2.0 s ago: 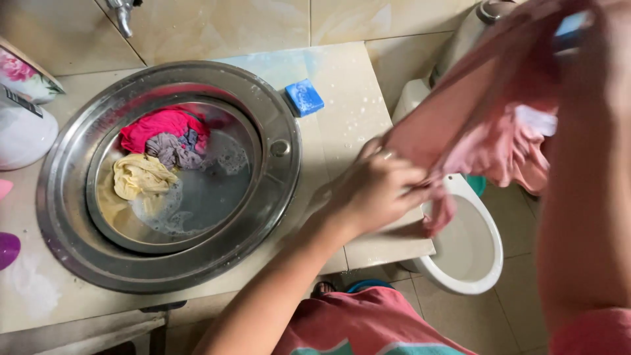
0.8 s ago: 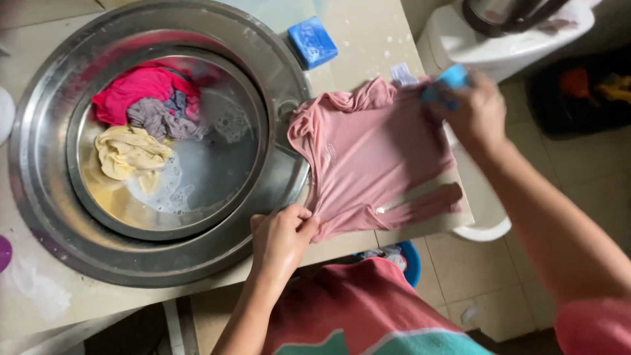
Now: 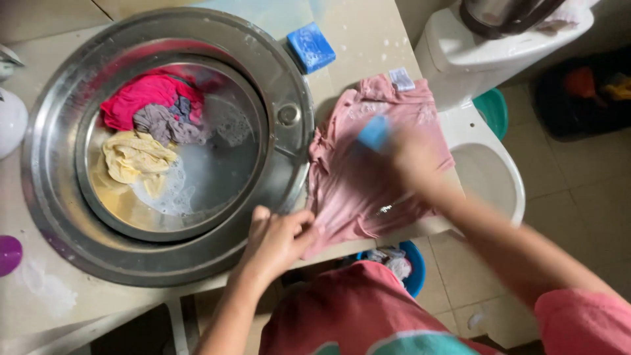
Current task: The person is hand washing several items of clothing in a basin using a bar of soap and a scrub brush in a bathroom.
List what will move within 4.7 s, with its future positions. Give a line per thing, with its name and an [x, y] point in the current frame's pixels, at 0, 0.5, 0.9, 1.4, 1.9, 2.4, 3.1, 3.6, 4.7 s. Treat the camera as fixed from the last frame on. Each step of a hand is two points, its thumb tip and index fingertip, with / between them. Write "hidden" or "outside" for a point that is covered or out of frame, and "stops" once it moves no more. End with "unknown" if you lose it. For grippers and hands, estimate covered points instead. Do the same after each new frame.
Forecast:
pink garment: [367, 163] [383, 140] [337, 163] [323, 176] [355, 165] [359, 163] [354, 154] [353, 156] [346, 172]
light blue scrub brush: [375, 134] [468, 112] [317, 174] [334, 150] [340, 27] [358, 43] [335, 166] [334, 183] [425, 82]
left hand: [321, 227]/[313, 225] [344, 132]/[369, 151] [264, 205]/[265, 200] [253, 204]/[253, 225] [322, 171]/[334, 201] [343, 171]/[342, 168] [318, 196]/[303, 207] [314, 200]/[301, 209] [313, 202]/[295, 206]
right hand: [388, 160]/[383, 144] [471, 98]/[469, 85] [331, 191]/[323, 173] [348, 167]/[345, 151] [336, 61]/[324, 17] [337, 74]/[339, 47] [355, 176]/[350, 158] [358, 191]/[348, 172] [409, 100]/[418, 84]

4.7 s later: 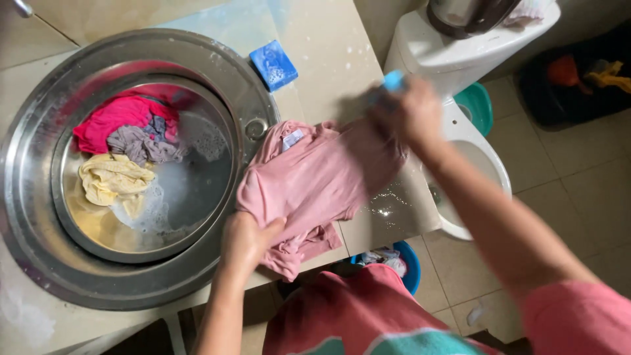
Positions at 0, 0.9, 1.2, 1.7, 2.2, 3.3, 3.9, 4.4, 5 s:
pink garment: [314, 185] [288, 173] [244, 132] [322, 179] [320, 175] [319, 184] [321, 169] [279, 189] [350, 194]
light blue scrub brush: [388, 89] [339, 119] [409, 64] [409, 78] [273, 47] [326, 155] [330, 185] [374, 101] [413, 81]
left hand: [280, 218]/[264, 222] [275, 149]/[280, 140] [192, 139]/[206, 117] [284, 219]/[283, 207] [297, 206]/[302, 213] [283, 232]/[277, 234] [281, 233]/[273, 237] [252, 236]/[256, 182] [288, 217]/[287, 201]
right hand: [375, 108]/[383, 91] [348, 170]/[331, 136] [381, 118]/[387, 100] [387, 116]/[387, 80] [283, 88]/[252, 55] [332, 176]/[326, 159] [343, 206]/[329, 185] [381, 141]/[373, 130] [394, 120]/[391, 102]

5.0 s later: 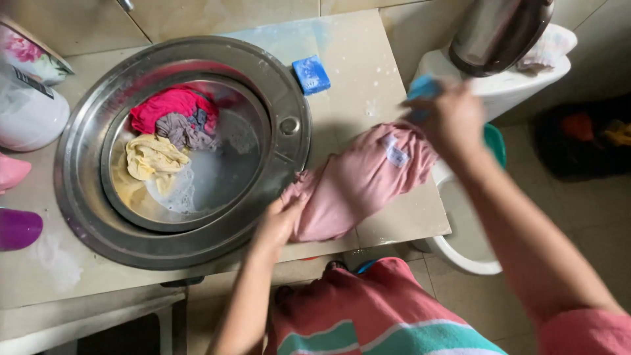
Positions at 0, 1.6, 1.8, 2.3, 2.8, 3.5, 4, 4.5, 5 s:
pink garment: [357, 182] [24, 87] [152, 151] [204, 150] [166, 93] [133, 110] [154, 132] [161, 146] [371, 277]
light blue scrub brush: [422, 97] [352, 123] stops
left hand: [301, 193]/[301, 183] [105, 10]/[121, 10] [179, 109]/[177, 86] [216, 190]/[215, 177] [198, 140]/[194, 125] [125, 100]/[157, 96] [173, 115]/[187, 118] [180, 129]/[193, 135] [385, 253]/[373, 221]
right hand: [403, 121]/[401, 106] [263, 131]/[263, 92] [200, 127]/[204, 118] [220, 154]/[228, 146] [182, 53]/[171, 69] [169, 85]/[157, 91] [169, 120]/[181, 123] [183, 155]/[196, 144] [386, 284]/[401, 275]

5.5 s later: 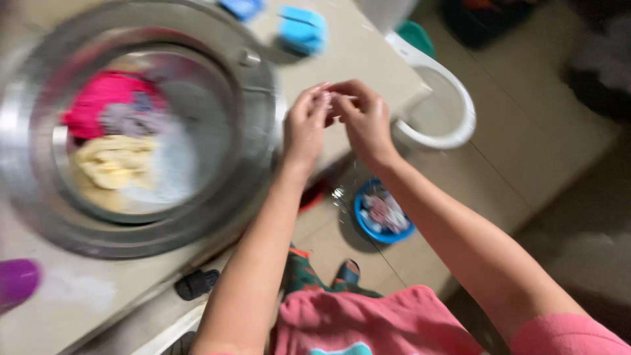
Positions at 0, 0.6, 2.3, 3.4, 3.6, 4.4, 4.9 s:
light blue scrub brush: [302, 31] [302, 31] [302, 31] [288, 21] [321, 1] outside outside
gray polka-dot garment: [130, 120] [64, 126] [105, 143] [241, 77] [241, 44] outside [270, 80]
left hand: [326, 97]/[332, 89] [121, 164]/[115, 154] [173, 159]/[164, 145] [179, 83]/[196, 77] [194, 47]/[221, 42] outside [232, 78]/[253, 68]
right hand: [332, 98]/[328, 94] [114, 139]/[104, 124] [97, 173]/[86, 155] [285, 30]/outside [303, 22]/[299, 2] outside [297, 11]/outside

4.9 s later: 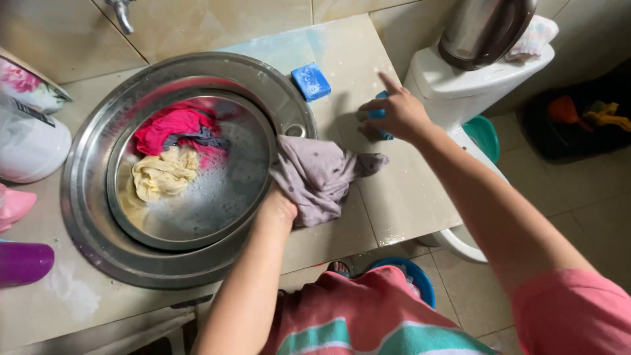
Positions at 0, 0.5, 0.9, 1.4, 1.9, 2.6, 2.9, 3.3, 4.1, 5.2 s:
light blue scrub brush: [381, 115] [382, 111] [382, 111] [382, 111] [382, 111] [302, 58] [297, 80] [395, 147] [426, 126] [387, 108]
gray polka-dot garment: [317, 176] [317, 178] [309, 177] [307, 163] [343, 158] [336, 179] [328, 180] [330, 186] [344, 140] [333, 157]
left hand: [290, 154]/[312, 151] [301, 173]/[314, 165] [288, 167]/[303, 160] [269, 140]/[284, 136] [282, 153]/[293, 162] [298, 208]/[292, 209] [305, 216]/[308, 222] [297, 230]/[303, 236] [312, 119]/[322, 109] [303, 212]/[294, 218]
right hand: [367, 126]/[365, 105] [373, 170]/[375, 161] [356, 163]/[364, 162] [417, 133]/[415, 137] [479, 120]/[476, 113] [315, 101]/[288, 65] [306, 111]/[287, 82] [398, 174]/[388, 162] [424, 155]/[416, 133] [376, 137]/[383, 122]

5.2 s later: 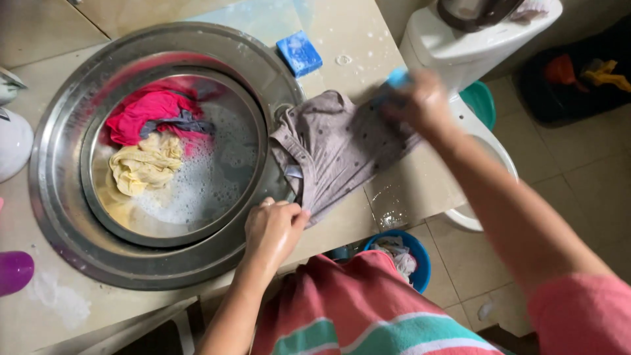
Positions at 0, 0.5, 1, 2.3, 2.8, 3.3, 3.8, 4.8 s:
light blue scrub brush: [396, 87] [429, 99] [324, 168] hidden [497, 34] [335, 39] [306, 84] [426, 57]
gray polka-dot garment: [337, 148] [341, 147] [345, 147] [337, 203] [339, 143] [347, 155] [337, 159] [348, 140]
left hand: [308, 212]/[298, 218] [317, 201]/[316, 196] [312, 200]/[298, 199] [324, 228]/[328, 178] [297, 157]/[297, 138] [306, 186]/[309, 189] [298, 186]/[293, 204] [300, 139]/[320, 137]
right hand: [381, 119]/[389, 102] [417, 100]/[428, 88] [338, 185]/[336, 164] [333, 169]/[287, 154] [462, 77]/[464, 69] [338, 71]/[315, 38] [300, 115]/[300, 92] [432, 42]/[427, 34]

